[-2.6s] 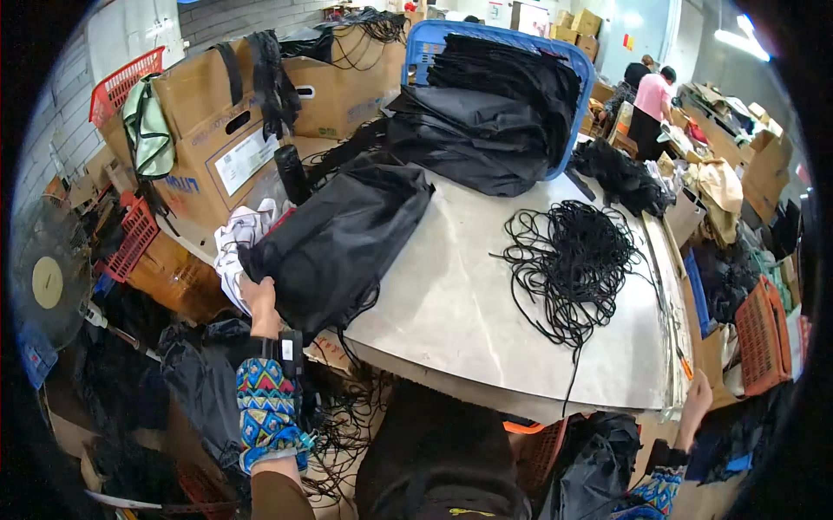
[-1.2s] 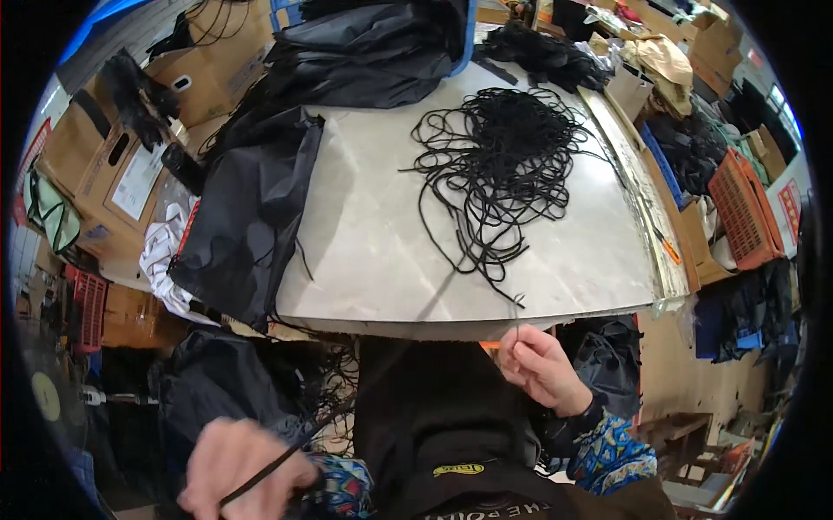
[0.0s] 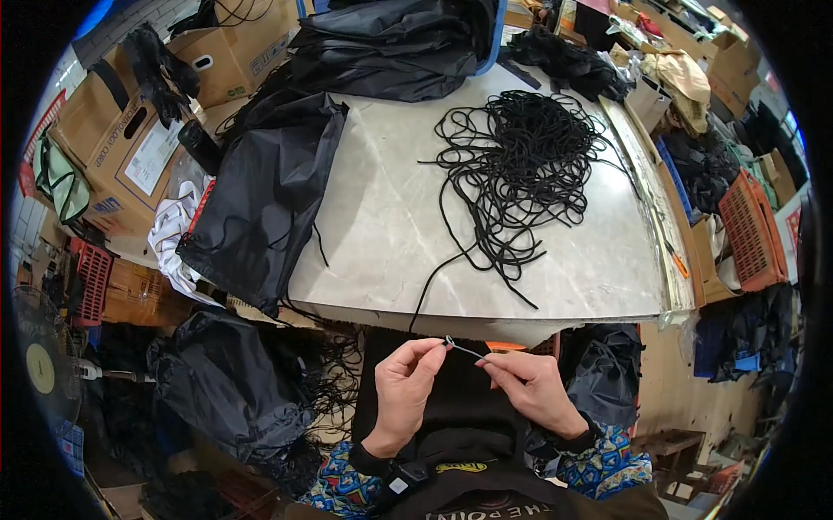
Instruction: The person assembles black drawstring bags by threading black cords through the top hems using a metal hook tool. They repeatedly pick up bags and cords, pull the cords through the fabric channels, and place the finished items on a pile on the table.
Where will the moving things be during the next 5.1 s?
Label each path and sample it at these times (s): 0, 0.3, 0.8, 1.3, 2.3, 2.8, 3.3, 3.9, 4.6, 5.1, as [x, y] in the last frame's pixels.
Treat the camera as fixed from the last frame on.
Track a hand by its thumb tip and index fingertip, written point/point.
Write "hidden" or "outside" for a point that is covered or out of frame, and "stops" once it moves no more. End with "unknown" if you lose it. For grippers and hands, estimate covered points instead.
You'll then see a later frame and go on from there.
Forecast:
long metal hook tool: [479, 355] [479, 357] [460, 439] [544, 286] [545, 292] [545, 295] [550, 291] [545, 288] [539, 288] [411, 118]
black cord: [419, 305] [419, 307] [445, 334] [494, 323] hidden hidden hidden hidden hidden [527, 361]
stack of black nylon bags: [388, 52] [388, 52] [388, 52] [388, 52] [398, 47] [410, 24] [441, 71] [422, 74] [441, 78] [428, 79]
black drawstring bag: hidden hidden hidden hidden hidden hidden hidden [409, 62] [411, 85] [395, 79]
left hand: [438, 351]/[446, 344] [441, 352]/[451, 343] [470, 281]/[474, 286] [399, 153]/[390, 115] [389, 64]/[398, 58] outside [445, 31]/[448, 11] [418, 144]/[423, 137] [336, 224]/[307, 179] [314, 192]/[292, 180]
right hand: [491, 370]/[483, 360] [489, 372]/[486, 359] [492, 429]/[482, 421] [546, 297]/[543, 288] [552, 327]/[551, 314] [551, 311]/[547, 290] [552, 307]/[549, 284] [551, 304]/[544, 285] [546, 300]/[542, 285] [425, 137]/[421, 116]

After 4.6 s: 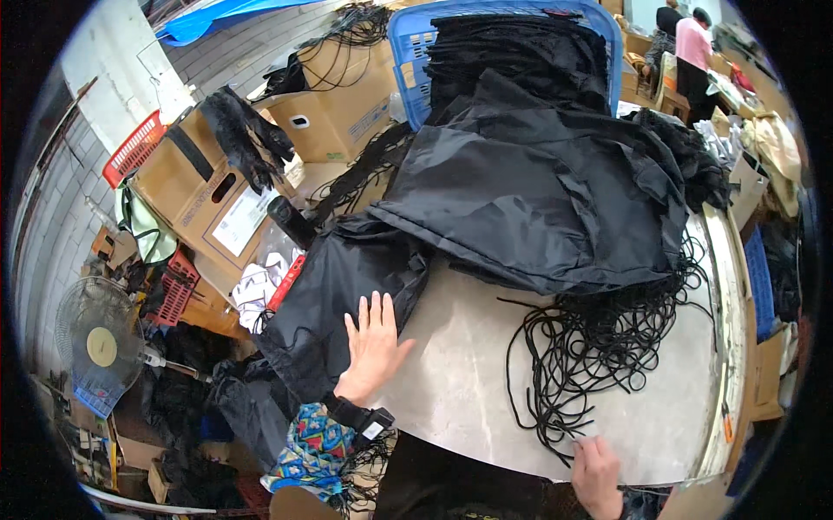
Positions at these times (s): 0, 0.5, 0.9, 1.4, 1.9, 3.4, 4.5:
long metal hook tool: [575, 442] [497, 242] [577, 220] [603, 324] [567, 467] [490, 481] [467, 479]
black cord: hidden [552, 469] [555, 448] [558, 418] [552, 445] [531, 467] [576, 462]
stack of black nylon bags: [534, 195] [519, 198] [498, 181] [541, 253] stops
black drawstring bag: [501, 201] [484, 195] [475, 164] [483, 262] [504, 286] [470, 393] [430, 386]
left hand: [407, 340]/[384, 293] [393, 297]/[374, 277] [379, 276]/[366, 262] [379, 290]/[368, 277] [410, 319]/[400, 319] [444, 471]/[455, 475] [384, 432]/[391, 443]
right hand: [578, 453]/[579, 441] [509, 264]/[507, 241] [588, 241]/[583, 223] [597, 355]/[613, 325] [559, 476]/[570, 455] [482, 490]/[489, 489] outside/[545, 513]

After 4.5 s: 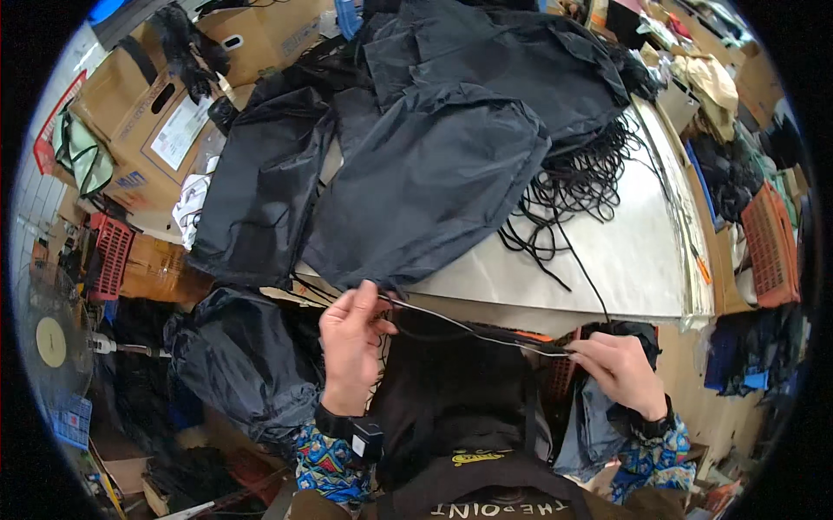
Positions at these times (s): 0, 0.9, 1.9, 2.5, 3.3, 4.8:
long metal hook tool: [475, 331] [500, 346] hidden [547, 341] [540, 370] [543, 352]
black cord: [586, 279] [544, 299] hidden hidden hidden hidden
black drawstring bag: [423, 188] [482, 186] [538, 226] [562, 244] [567, 235] [546, 229]
left hand: [371, 286]/[382, 298] [475, 296]/[474, 310] [407, 247]/[420, 232] [523, 363]/[526, 357] [517, 339]/[518, 346] [541, 342]/[523, 352]
right hand: [578, 362]/[574, 349] [510, 348]/[503, 351] [715, 384]/[717, 374] [537, 359]/[531, 359] [543, 382]/[548, 383] [550, 356]/[540, 362]

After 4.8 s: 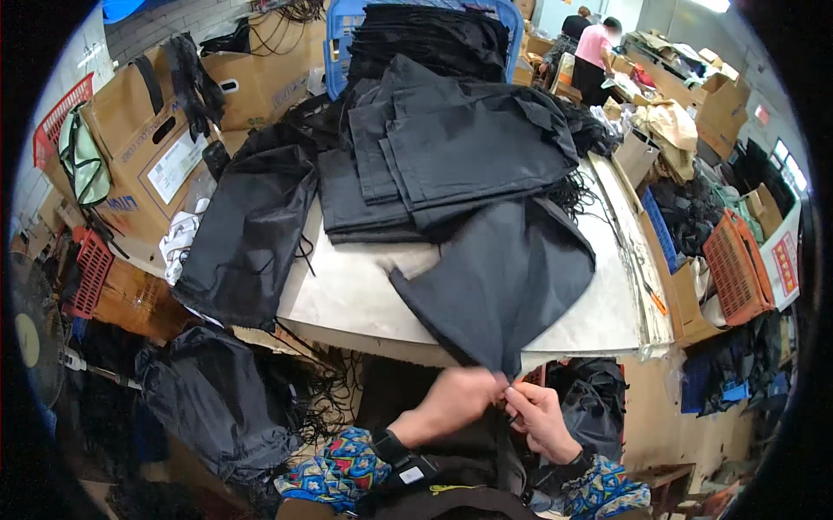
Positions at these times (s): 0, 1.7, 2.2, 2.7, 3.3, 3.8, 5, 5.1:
long metal hook tool: [505, 387] [739, 358] [699, 322] [648, 284] [593, 249] [552, 310] [476, 392] [475, 394]
black cord: hidden [649, 285] [445, 293] [300, 289] stops
black drawstring bag: [501, 279] [540, 355] [355, 214] [391, 227] stops
tangled pile of black cords: [570, 192] [570, 192] [570, 192] [553, 204] [602, 211] [595, 223] stops
black cord: hidden hidden hidden hidden [529, 246] [515, 264] [534, 344] [534, 344]
left hand: [502, 378]/[487, 389] [516, 277]/[508, 270] [261, 257]/[270, 258] [431, 313]/[422, 280] [418, 282]/[414, 250] [467, 300]/[479, 291] [447, 387]/[454, 387] [448, 389]/[454, 386]
right hand: [512, 390]/[503, 396] [739, 357]/[742, 339] [681, 341]/[681, 332] [514, 224]/[514, 224] [601, 259]/[598, 257] [556, 321]/[544, 314] [485, 406]/[478, 386] [482, 408]/[476, 389]

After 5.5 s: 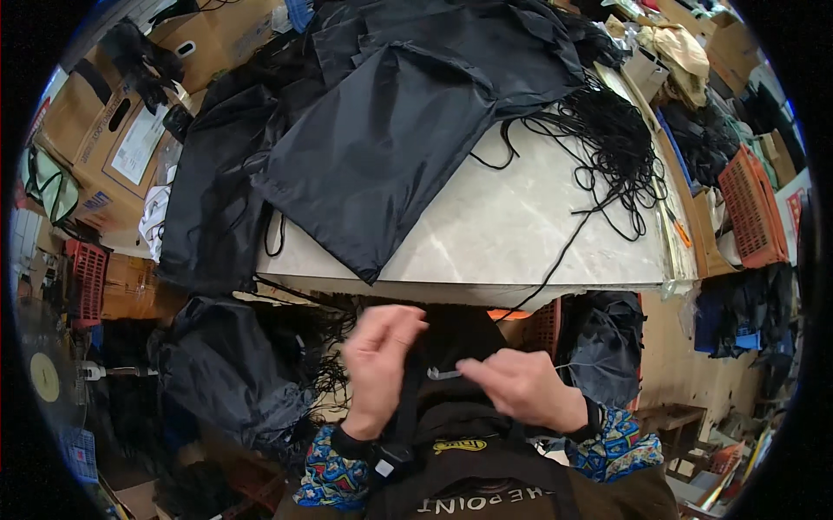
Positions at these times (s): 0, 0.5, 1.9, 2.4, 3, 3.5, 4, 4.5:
long metal hook tool: [462, 374] [408, 458] [467, 307] [475, 286] [536, 289] [411, 179] [778, 248] [670, 277]
black cord: [275, 239] [275, 239] [274, 201] [250, 215] [269, 233] [305, 219] [388, 249] [432, 265]
black drawstring bag: [375, 156] [375, 156] [401, 166] [388, 148] [442, 164] [517, 168] [577, 159] [458, 143]
black cord: [547, 277] [578, 282] [587, 275] [481, 285] [609, 267] [588, 257] [686, 241] [557, 268]
left hand: [410, 319]/[415, 312] [371, 287]/[365, 290] [430, 281]/[430, 292] [374, 251]/[375, 268] [442, 245]/[448, 266] [522, 267]/[523, 247] [490, 274]/[497, 261] [405, 334]/[423, 310]
right hand: [486, 385]/[470, 370] [434, 458]/[416, 455] [469, 320]/[464, 309] [561, 324]/[557, 306] [562, 304]/[561, 298] [537, 300]/[539, 301] [762, 243]/[730, 209] [665, 295]/[652, 291]

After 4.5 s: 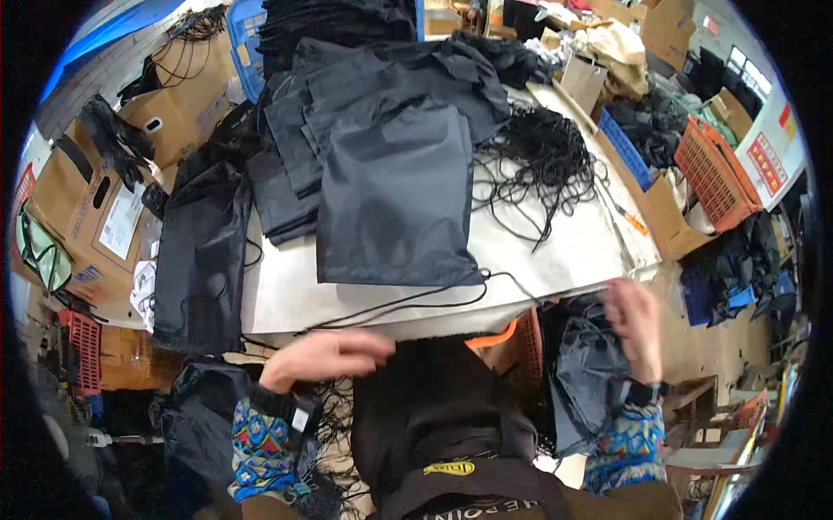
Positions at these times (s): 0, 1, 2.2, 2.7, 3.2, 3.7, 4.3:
long metal hook tool: [586, 270] [445, 329] [493, 356] [434, 280] [449, 161] [703, 129] hidden
black drawstring bag: [394, 195] [413, 214] [416, 227] [482, 226] [507, 291] [445, 338] [205, 248]
black cord: [518, 286] [434, 327] hidden hidden [435, 250] [527, 197] hidden
left hand: [377, 371]/[391, 348] [399, 315]/[401, 329] [347, 283]/[376, 290] [454, 305]/[443, 332] [435, 325]/[430, 319] [394, 271]/[368, 241] [136, 337]/[140, 337]
right hand: [623, 284]/[610, 284] [456, 337]/[467, 336] [519, 369]/[512, 359] [502, 361]/[495, 368] [428, 171]/[413, 172] [690, 120]/[673, 84] [665, 220]/[666, 202]

